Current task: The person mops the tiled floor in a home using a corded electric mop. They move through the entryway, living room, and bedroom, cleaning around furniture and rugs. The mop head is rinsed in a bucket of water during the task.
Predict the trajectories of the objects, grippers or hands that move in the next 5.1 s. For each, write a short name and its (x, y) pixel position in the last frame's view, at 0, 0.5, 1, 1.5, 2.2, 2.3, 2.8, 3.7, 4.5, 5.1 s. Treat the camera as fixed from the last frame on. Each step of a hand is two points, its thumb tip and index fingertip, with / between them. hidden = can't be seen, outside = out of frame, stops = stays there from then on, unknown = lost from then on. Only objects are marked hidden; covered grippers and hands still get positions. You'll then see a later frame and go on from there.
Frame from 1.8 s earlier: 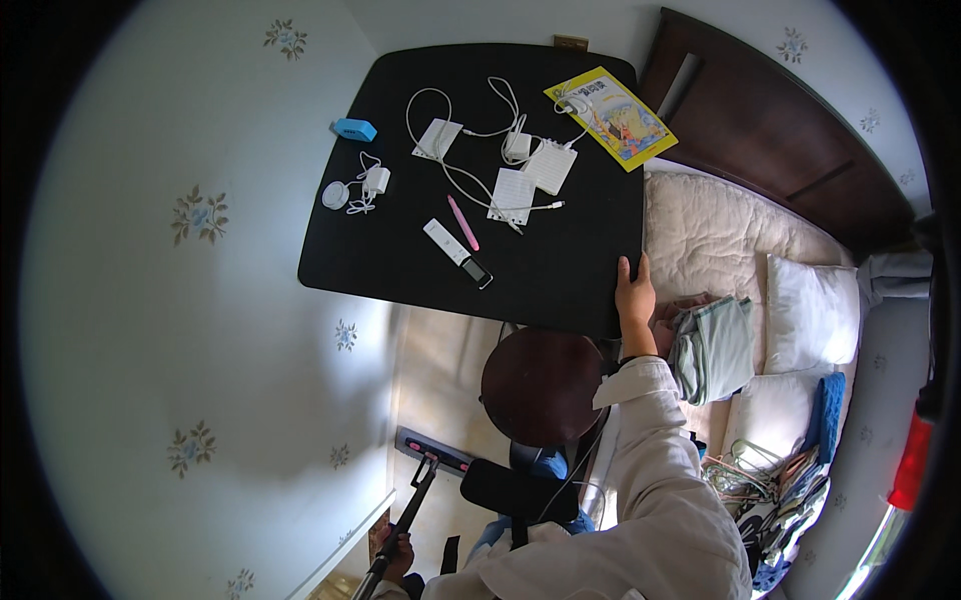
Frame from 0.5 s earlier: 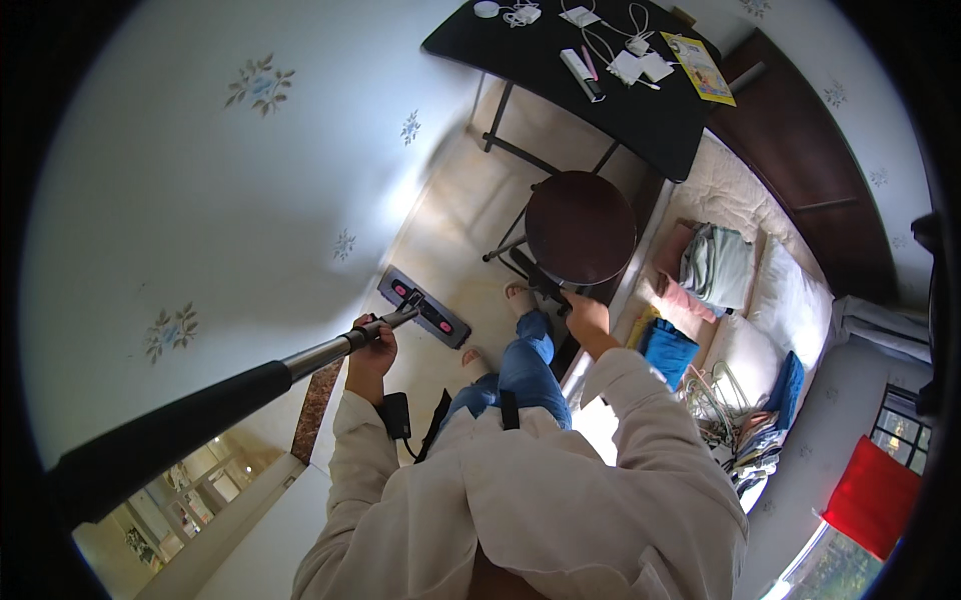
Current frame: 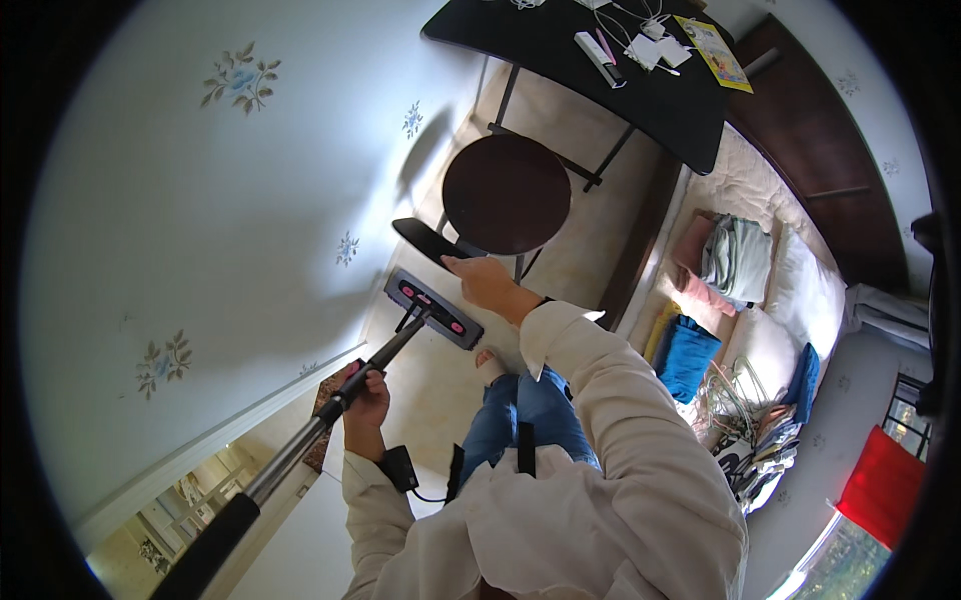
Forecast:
flat mop with metal pole: (342, 399) (348, 404) (356, 368) (690, 496) (798, 328) (799, 283) (689, 180) (661, 174) (685, 166) (673, 188)
folding chair with round dark seat: (505, 196) (471, 157) (488, 146) stops
left hand: (349, 363)/(368, 367) (358, 359)/(381, 364) (389, 331)/(396, 336) (650, 378)/(641, 384) (765, 270)/(759, 277) (758, 228)/(755, 235) (671, 145)/(667, 147) (661, 159)/(659, 162) (672, 149)/(677, 166) (658, 158)/(659, 171)
right hand: (464, 275)/(442, 255) (419, 217)/(399, 204) (416, 224)/(403, 158) unknown

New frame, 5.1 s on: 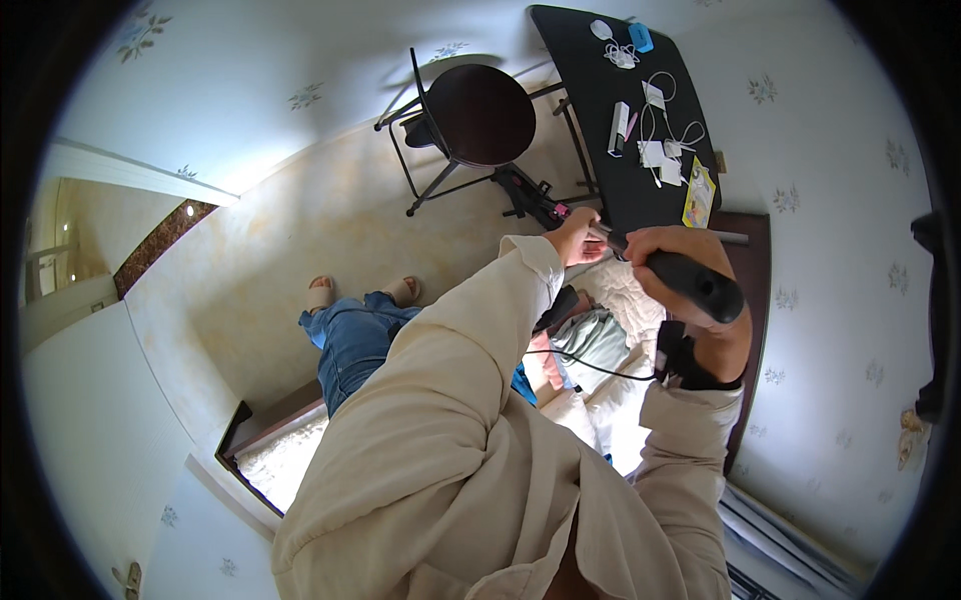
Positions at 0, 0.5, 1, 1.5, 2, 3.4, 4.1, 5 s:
flat mop with metal pole: (604, 234) (583, 236) (608, 232) (596, 259) (598, 276) (547, 362) (460, 371) (526, 290)
left hand: (599, 218)/(593, 227) (590, 222)/(583, 225) (613, 216)/(611, 230) (603, 241)/(603, 246) (617, 254)/(611, 265) (548, 335)/(541, 344) (488, 333)/(479, 342) (528, 282)/(519, 280)
right hand: (648, 275)/(646, 261) (629, 297)/(631, 284) (689, 316)/(692, 299) (630, 409)/(626, 390) (589, 523)/(593, 505) outside outside (542, 469)/(555, 480)

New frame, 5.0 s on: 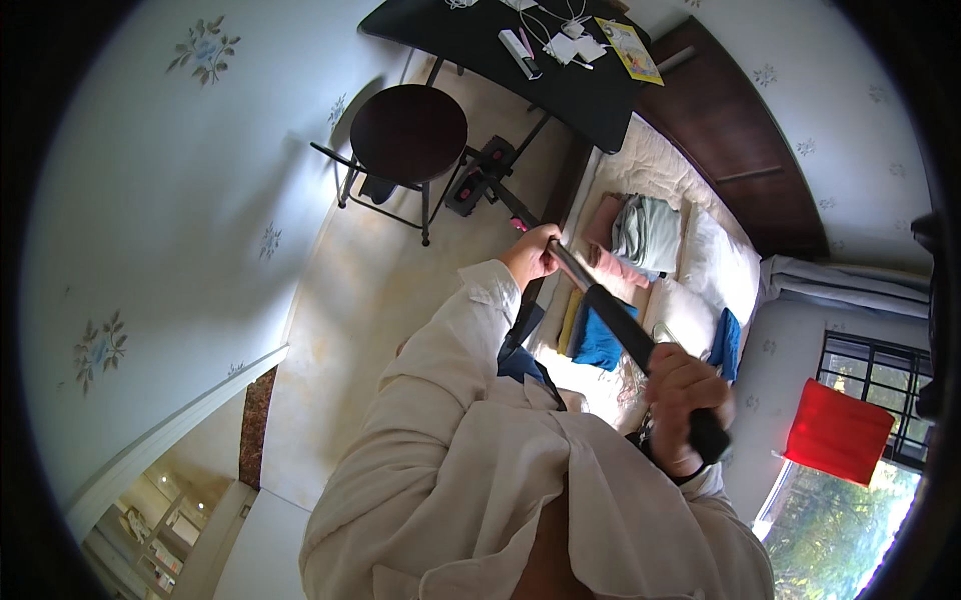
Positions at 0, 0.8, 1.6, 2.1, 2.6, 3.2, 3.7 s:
flat mop with metal pole: (562, 255) (590, 354) (630, 270) (655, 309) (640, 289) (578, 215) (594, 300)
left hand: (558, 234)/(550, 238) (587, 308)/(587, 326) (606, 245)/(604, 255) (638, 282)/(638, 293) (625, 255)/(620, 264) (582, 198)/(577, 191) (599, 271)/(598, 279)
right hand: (659, 403)/(673, 405) (852, 462)/(845, 469) (832, 355)/(830, 363) (863, 361)/(859, 378) (783, 459)/(802, 449) (585, 293)/(598, 282) (693, 446)/(716, 436)

